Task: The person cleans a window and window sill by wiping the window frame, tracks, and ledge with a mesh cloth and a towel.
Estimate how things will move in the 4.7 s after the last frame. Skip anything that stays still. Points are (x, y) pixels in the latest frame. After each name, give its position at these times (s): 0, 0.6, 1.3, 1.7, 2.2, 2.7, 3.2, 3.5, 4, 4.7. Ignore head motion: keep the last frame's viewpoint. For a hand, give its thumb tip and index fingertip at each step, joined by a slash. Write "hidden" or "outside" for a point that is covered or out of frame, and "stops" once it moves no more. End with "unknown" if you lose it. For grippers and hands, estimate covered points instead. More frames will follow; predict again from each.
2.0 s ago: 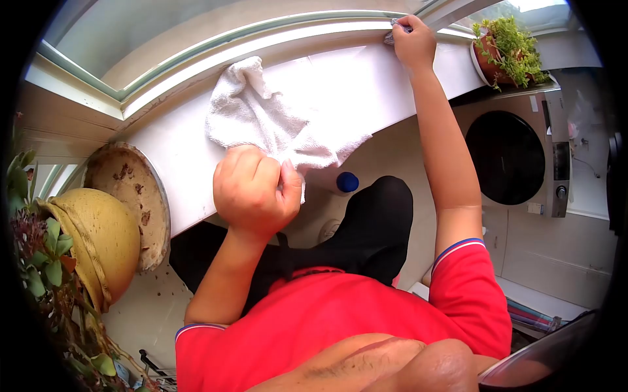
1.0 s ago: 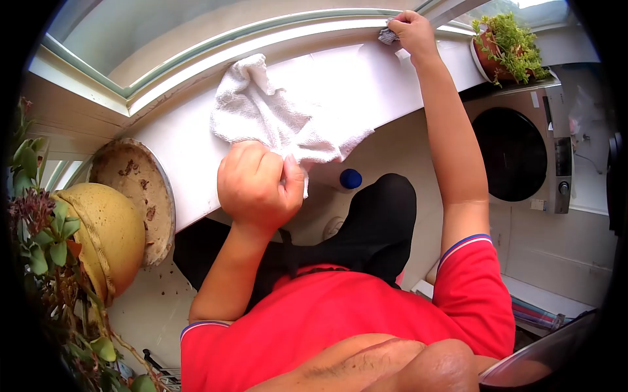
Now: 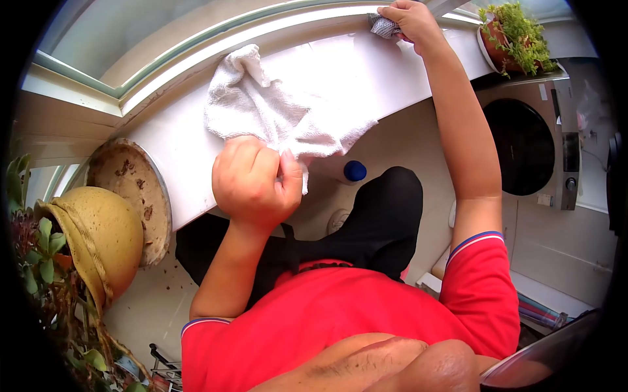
gray mesh cloth: (384, 26) (387, 27) (393, 26) (395, 23) (387, 24) (384, 25) (387, 24) (351, 25) (402, 23) (370, 24)
right hand: (381, 11)/(384, 17) (381, 10)/(384, 16) (386, 12)/(387, 8) (389, 8)/(390, 12) (381, 7)/(383, 9) (382, 10)/(384, 14) (386, 9)/(389, 8) (352, 14)/(351, 8) (402, 10)/(402, 12) (379, 13)/(379, 10)

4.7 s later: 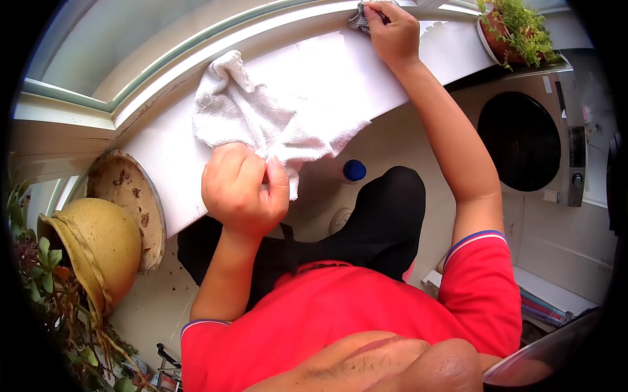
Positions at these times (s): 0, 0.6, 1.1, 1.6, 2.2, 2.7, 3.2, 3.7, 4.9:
white towel: (268, 120) (271, 118) (289, 138) (275, 139) (269, 138) (278, 136) (282, 138) (281, 138) (286, 130)
gray mesh cloth: (360, 20) (386, 15) (433, 210) hidden hidden (396, 279) (401, 281) hidden (422, 226)
left hand: (269, 159)/(261, 176) (268, 156)/(260, 173) (267, 153)/(264, 162) (254, 152)/(250, 155) (244, 152)/(242, 152) (253, 154)/(252, 153) (256, 154)/(255, 155) (252, 154)/(252, 151) (275, 157)/(272, 171)
right hand: (369, 7)/(369, 5) (390, 8)/(393, 3) (433, 211)/(436, 209) (380, 258)/(380, 258) (391, 270)/(390, 274) (395, 276)/(395, 277) (403, 278)/(406, 279) (401, 284)/(401, 284) (423, 224)/(426, 219)

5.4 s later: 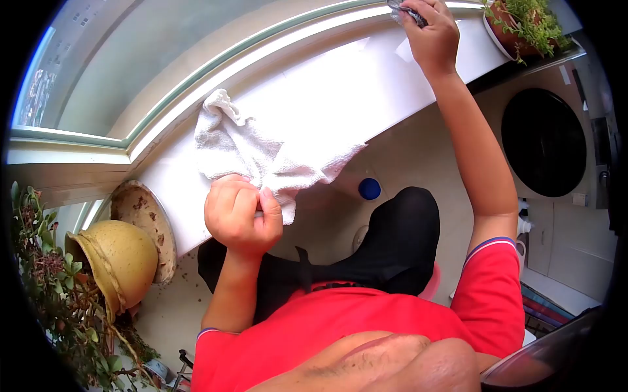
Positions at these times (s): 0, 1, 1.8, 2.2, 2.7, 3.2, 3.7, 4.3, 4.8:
white towel: (265, 157) (257, 148) (254, 150) (250, 152) (249, 153) (251, 151) (247, 152) (253, 156) (259, 150)
gray mesh cloth: (400, 10) (389, 23) (374, 30) (369, 30) (381, 24) (326, 34) (305, 42) (313, 49) (289, 58)
right hand: (405, 14)/(408, 8) (385, 19)/(380, 8) (368, 21)/(359, 11) (368, 21)/(363, 9) (376, 9)/(380, 4) (324, 27)/(324, 23) (305, 33)/(308, 29) (325, 53)/(312, 40) (308, 45)/(310, 44)

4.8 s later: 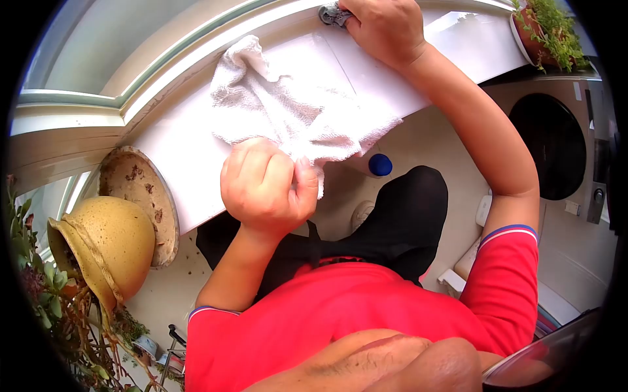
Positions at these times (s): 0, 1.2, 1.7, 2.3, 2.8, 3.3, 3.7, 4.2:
gray mesh cloth: (334, 16) (382, 14) (387, 17) (373, 13) (342, 19) (332, 17) (335, 19) (330, 19)
right hand: (357, 7)/(361, 6) (392, 3)/(401, 5) (395, 4)/(404, 4) (384, 7)/(394, 9) (361, 9)/(369, 7) (353, 7)/(359, 6) (355, 6)/(352, 8) (352, 10)/(357, 10)

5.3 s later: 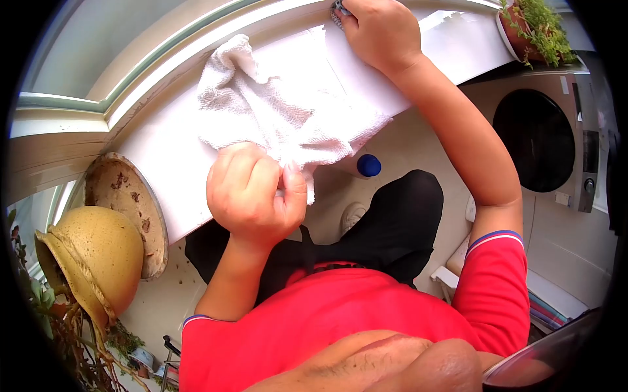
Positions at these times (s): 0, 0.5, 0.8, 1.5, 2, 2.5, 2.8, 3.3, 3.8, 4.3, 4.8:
white towel: (281, 115) (281, 115) (283, 117) (276, 118) (275, 116) (275, 116) (277, 116) (252, 127) (265, 139) (307, 110) (359, 80)
gray mesh cloth: (339, 14) (321, 18) (368, 9) (365, 12) (369, 11) (366, 13) (307, 24) (416, 15) (446, 38) (452, 66) (477, 70)
left hand: (283, 163)/(275, 182) (284, 161)/(276, 182) (283, 163)/(275, 186) (280, 164)/(270, 187) (282, 162)/(270, 185) (283, 161)/(273, 184) (282, 160)/(272, 183) (277, 160)/(267, 184) (285, 161)/(262, 124) (310, 108)/(266, 61) (363, 84)/(331, 30)
right hand: (349, 8)/(357, 13) (330, 11)/(340, 17) outside/(377, 8) (362, 3)/(375, 8) (367, 1)/(379, 5) (365, 3)/(377, 7) (300, 22)/(315, 21) (414, 20)/(417, 11) (458, 36)/(450, 21) (467, 67)/(467, 56) (492, 74)/(491, 65)

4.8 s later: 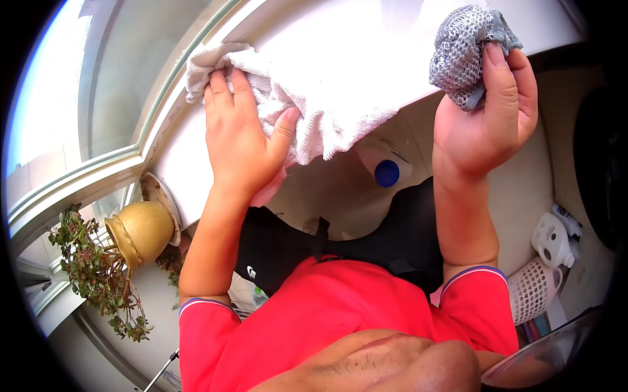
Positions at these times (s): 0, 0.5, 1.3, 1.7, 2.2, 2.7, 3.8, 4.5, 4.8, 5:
white towel: (283, 110) (347, 60) (380, 41) (217, 157) (202, 173) stops
gray mesh cloth: (469, 54) (501, 69) (461, 51) (381, 49) (269, 86) (282, 117) (276, 86) (245, 110) (178, 157) (178, 157)
left hand: (291, 112)/(235, 71) (356, 50)/outside (372, 67)/(379, 20) (197, 170)/(185, 144) (193, 192)/(178, 166) (195, 193)/(179, 168) (203, 196)/(183, 173) stops
right hand: (502, 58)/(501, 37) (530, 76)/(525, 47) (477, 58)/(492, 26) (400, 50)/(389, 21) (278, 111)/(265, 95) (289, 138)/(281, 123) (286, 99)/(284, 86) (253, 105)/(265, 62) (163, 174)/(143, 117) (127, 115)/(187, 133)

